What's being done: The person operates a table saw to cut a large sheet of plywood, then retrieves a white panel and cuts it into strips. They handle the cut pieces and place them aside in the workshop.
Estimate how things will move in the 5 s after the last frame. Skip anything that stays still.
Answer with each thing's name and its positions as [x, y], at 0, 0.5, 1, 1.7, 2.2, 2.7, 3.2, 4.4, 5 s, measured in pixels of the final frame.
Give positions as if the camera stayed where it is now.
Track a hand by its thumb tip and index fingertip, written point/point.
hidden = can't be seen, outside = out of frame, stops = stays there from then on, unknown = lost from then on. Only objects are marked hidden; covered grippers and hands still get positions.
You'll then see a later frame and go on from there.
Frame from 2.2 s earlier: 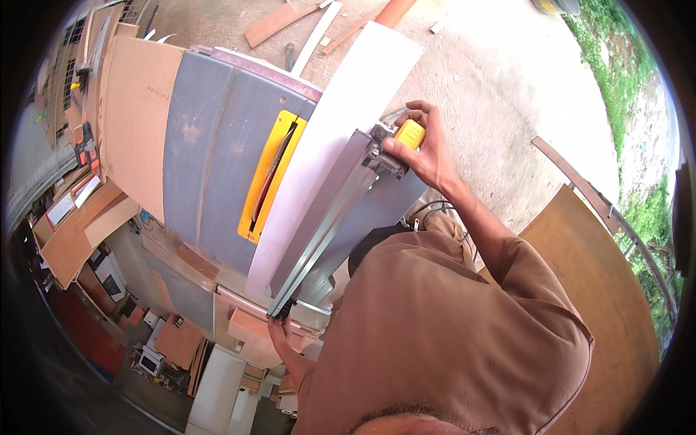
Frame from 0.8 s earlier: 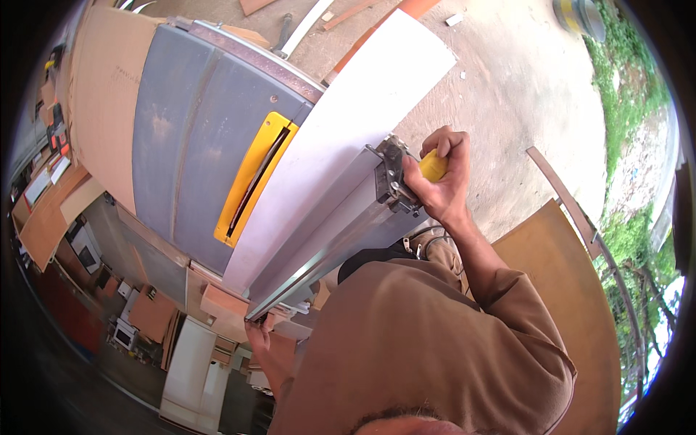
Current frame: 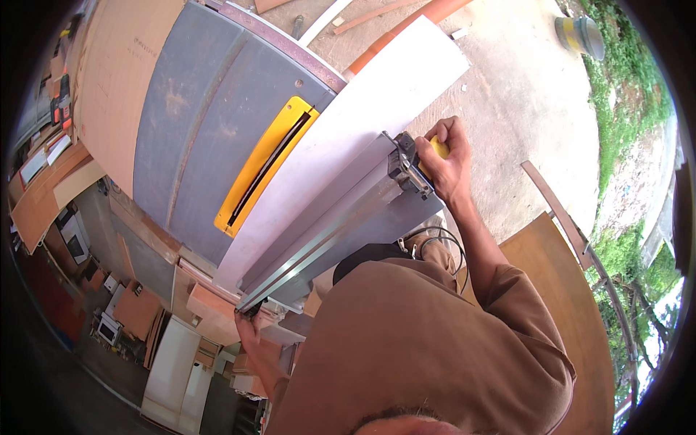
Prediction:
aluminium rip fence with yellow levers: [324, 223] [321, 217] [306, 236] [310, 212] [304, 231] [297, 241] [302, 156] [297, 224] [311, 214]
long white panel: [321, 152] [321, 152] [321, 152] [288, 184] [278, 200] [266, 220] [277, 171] [297, 148] [297, 148]
left hand: [246, 308]/[243, 300] [246, 306]/[241, 300] [223, 317]/[221, 311] [233, 280]/[238, 272] [242, 277]/[247, 275] [240, 274]/[246, 274] [236, 274]/[240, 273] [406, 166]/[365, 145] [390, 170]/[381, 160]
right hand: [418, 137]/[440, 138] [421, 130]/[432, 134] [426, 133]/[443, 120] [359, 115]/[372, 74] [373, 115]/[374, 85] [401, 84]/[377, 70] [453, 139]/[453, 123] [408, 193]/[409, 168] [410, 189]/[414, 166]

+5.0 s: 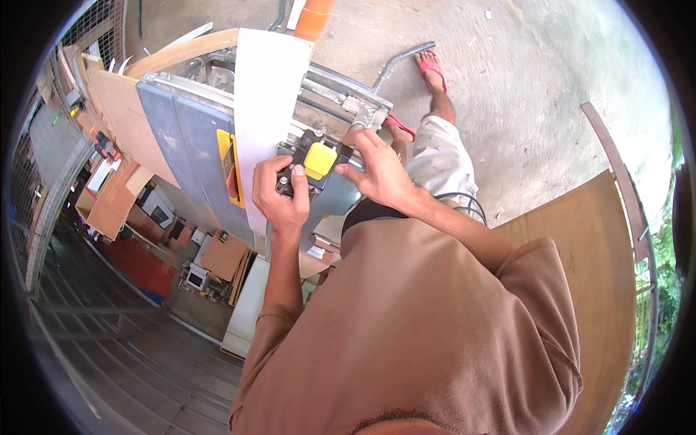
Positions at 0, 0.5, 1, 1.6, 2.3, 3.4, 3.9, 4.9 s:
aluminium rip fence with yellow levers: [299, 185] [311, 175] [299, 200] [301, 204] [302, 206] [323, 181] [320, 177] [315, 169]
long white panel: [257, 147] [257, 147] [257, 147] [257, 147] [257, 147] [279, 171] [279, 173] [278, 163]
left hand: [297, 167]/[288, 160] [249, 195]/[248, 190] [273, 262]/[269, 261] [288, 238]/[270, 229] [288, 241]/[270, 230] [278, 224]/[284, 217] [279, 223]/[286, 216] [269, 235]/[282, 225]
right hand: [341, 170]/[349, 145] [360, 147]/[366, 126] [313, 158]/[300, 126] [311, 189]/[280, 177] [312, 191]/[279, 176] [311, 44]/[285, 20] [285, 70]/[266, 52] [321, 59]/[370, 56]

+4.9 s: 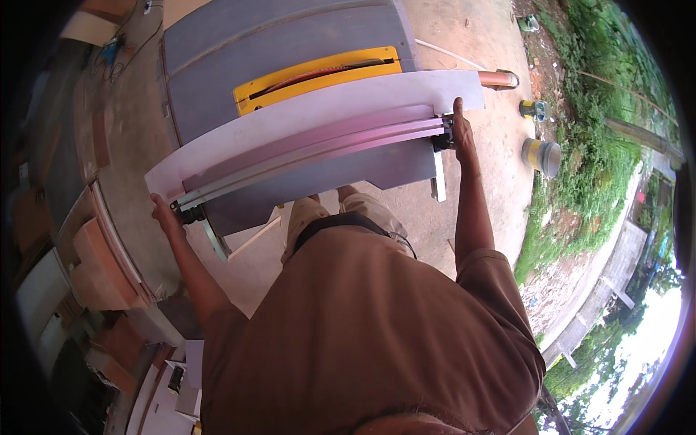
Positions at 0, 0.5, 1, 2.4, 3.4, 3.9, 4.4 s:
aluminium rip fence with yellow levers: [318, 150] [318, 161] [324, 161] [300, 159] [303, 143] [270, 130] [269, 140]
left hand: [151, 193]/[164, 197] [171, 184]/[203, 179] [152, 200]/[164, 208] [238, 194]/[229, 157] [283, 176]/[261, 142] [150, 173]/[156, 176] [213, 301]/[218, 301]
right hand: [457, 100]/[441, 120] [450, 101]/[422, 118] [461, 111]/[468, 126] [372, 160]/[367, 113] [339, 163]/[343, 115] [289, 147]/[304, 111] [232, 136]/[253, 128]

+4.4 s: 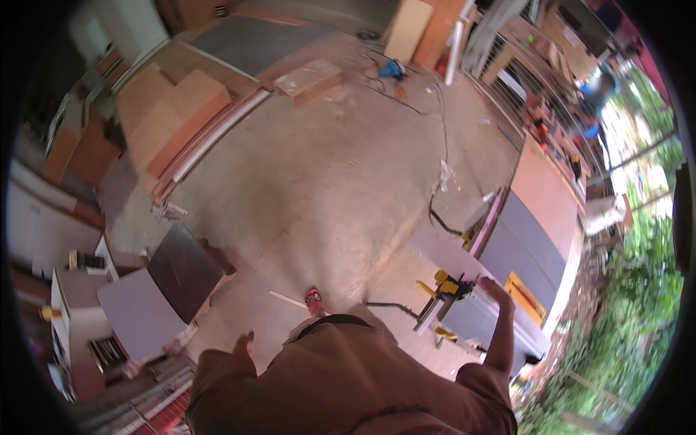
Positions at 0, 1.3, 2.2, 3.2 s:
left hand: [244, 310]/[242, 313] [288, 174]/[283, 184] [317, 96]/[316, 103] [318, 28]/[319, 30]
right hand: [475, 279]/[473, 283] [417, 182]/[417, 193] [420, 75]/[421, 81] [386, 33]/[386, 35]

